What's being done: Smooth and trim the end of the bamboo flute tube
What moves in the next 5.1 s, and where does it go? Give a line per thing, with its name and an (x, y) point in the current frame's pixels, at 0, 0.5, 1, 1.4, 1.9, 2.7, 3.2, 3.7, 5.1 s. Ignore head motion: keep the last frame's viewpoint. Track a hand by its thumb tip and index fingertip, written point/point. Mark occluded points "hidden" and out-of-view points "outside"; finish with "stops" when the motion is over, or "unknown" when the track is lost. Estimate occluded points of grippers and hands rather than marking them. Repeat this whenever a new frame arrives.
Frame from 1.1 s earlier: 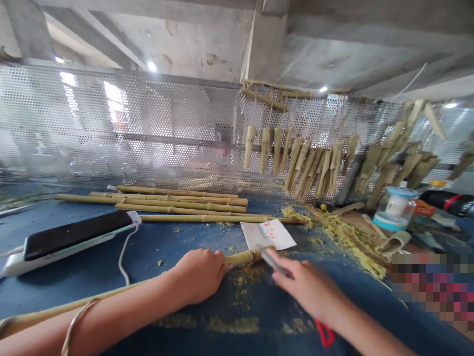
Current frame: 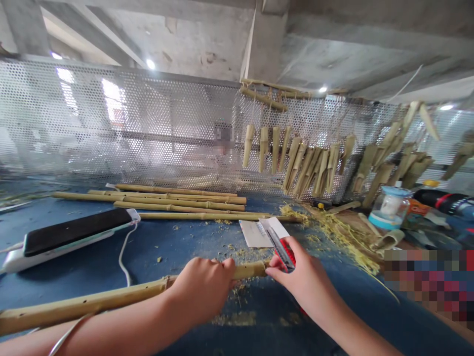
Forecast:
long bamboo flute tube: (141, 292) (145, 290) (143, 290) (142, 282) (139, 280) (139, 280) (139, 279) (138, 280) (144, 279)
red and silver utility knife: (285, 256) (288, 260) (287, 264) (302, 259) (299, 280) (299, 285) (296, 285) (295, 286) (306, 273)
left hand: (232, 278)/(226, 271) (232, 277)/(226, 270) (233, 273)/(226, 266) (225, 260)/(219, 262) (229, 265)/(218, 263) stops
right hand: (272, 266)/(274, 250) (275, 265)/(276, 261) (273, 263)/(271, 259) (290, 252)/(283, 246) (284, 264)/(273, 245) (283, 264)/(275, 247) (281, 264)/(273, 247) (278, 266)/(271, 249) (279, 263)/(274, 246)

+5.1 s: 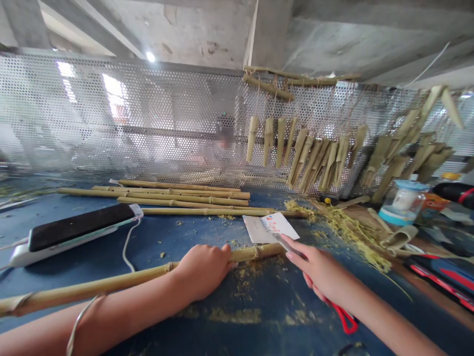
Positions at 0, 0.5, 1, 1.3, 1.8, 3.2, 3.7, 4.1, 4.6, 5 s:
long bamboo flute tube: (144, 275) (142, 273) (139, 276) (140, 278) (139, 277) (140, 282) (140, 285) (139, 281) (140, 285) (135, 290)
red and silver utility knife: (311, 270) (299, 257) (298, 260) (296, 265) (299, 266) (285, 282) (286, 275) (289, 269) (293, 262) (288, 270)
left hand: (231, 262)/(222, 258) (233, 267)/(228, 258) (236, 270)/(231, 258) (235, 270)/(231, 258) (237, 272)/(232, 259) (235, 269)/(227, 262) (233, 266)/(228, 260) (229, 266)/(227, 256) (230, 272)/(236, 259) (226, 276)/(237, 261)
right hand: (283, 259)/(278, 242) (281, 256)/(284, 253) (282, 258)/(285, 254) (282, 260)/(283, 256) (282, 260)/(282, 256) (277, 277)/(274, 274) (279, 270)/(286, 281) unknown

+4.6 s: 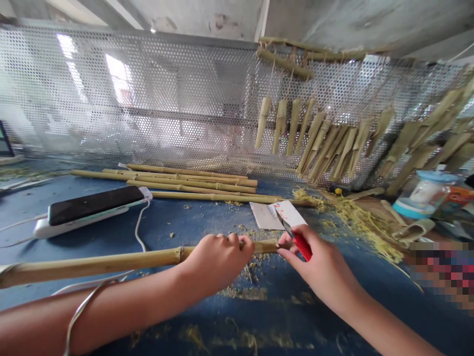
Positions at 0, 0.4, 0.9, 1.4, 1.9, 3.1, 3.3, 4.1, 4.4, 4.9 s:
long bamboo flute tube: (152, 259) (148, 264) (147, 266) (147, 261) (148, 257) (146, 252) (144, 252) (142, 253) stops
red and silver utility knife: (301, 245) (296, 252) (299, 255) (310, 244) (318, 240) (307, 272) (300, 272) (306, 264) (298, 268) (305, 263)
left hand: (237, 252)/(243, 241) (234, 255)/(244, 243) (234, 258)/(245, 244) (241, 248)/(233, 246) (238, 243)/(230, 242) (239, 242)/(226, 245) (238, 240)/(225, 244) (234, 245)/(230, 244) stops
right hand: (281, 248)/(287, 240) (282, 249)/(283, 246) (288, 249)/(287, 250) (294, 237)/(301, 233) (303, 234)/(302, 234) (289, 246)/(280, 228) (287, 247)/(277, 228) (283, 245)/(274, 228) stops

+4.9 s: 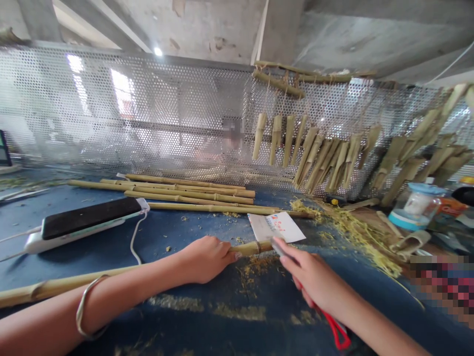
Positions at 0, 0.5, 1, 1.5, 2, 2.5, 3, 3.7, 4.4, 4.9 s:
long bamboo flute tube: (135, 267) (132, 268) (129, 269) (124, 271) (128, 271) (104, 275) (120, 272) (140, 268) (132, 271) (133, 272)
red and silver utility knife: (305, 280) (299, 285) (307, 279) (298, 284) (297, 284) (308, 278) (306, 279) (303, 290) (304, 289) (312, 282)

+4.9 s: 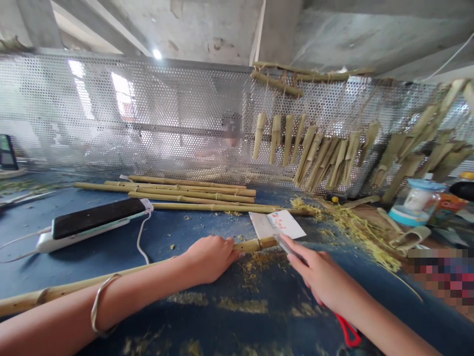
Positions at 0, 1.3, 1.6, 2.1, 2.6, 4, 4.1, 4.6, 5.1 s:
long bamboo flute tube: (141, 268) (151, 264) (147, 265) (141, 266) (139, 268) (157, 268) (156, 270) (153, 271) (149, 272)
red and silver utility knife: (313, 275) (315, 274) (316, 266) (315, 264) (312, 273) (313, 272) (311, 275) (329, 266) (316, 260)
right hand: (291, 255)/(281, 236) (297, 253)/(287, 237) (296, 248)/(287, 231) (297, 257)/(287, 239) (294, 256)/(304, 273) (294, 255)/(305, 277) (293, 257)/(304, 278) (307, 236)/(307, 235) (301, 249)/(290, 231)

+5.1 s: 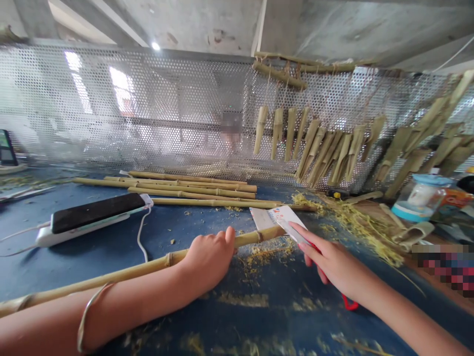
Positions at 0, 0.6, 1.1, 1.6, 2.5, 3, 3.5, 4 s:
red and silver utility knife: (317, 255) (317, 267) (319, 263) (317, 261) (286, 258) stops
left hand: (234, 247)/(228, 241) (236, 249)/(225, 250) stops
right hand: (302, 244)/(291, 226) (297, 254)/(287, 234) (297, 250)/(289, 230) (295, 252)/(284, 231) (290, 264)/(273, 244) (290, 255)/(276, 241) stops

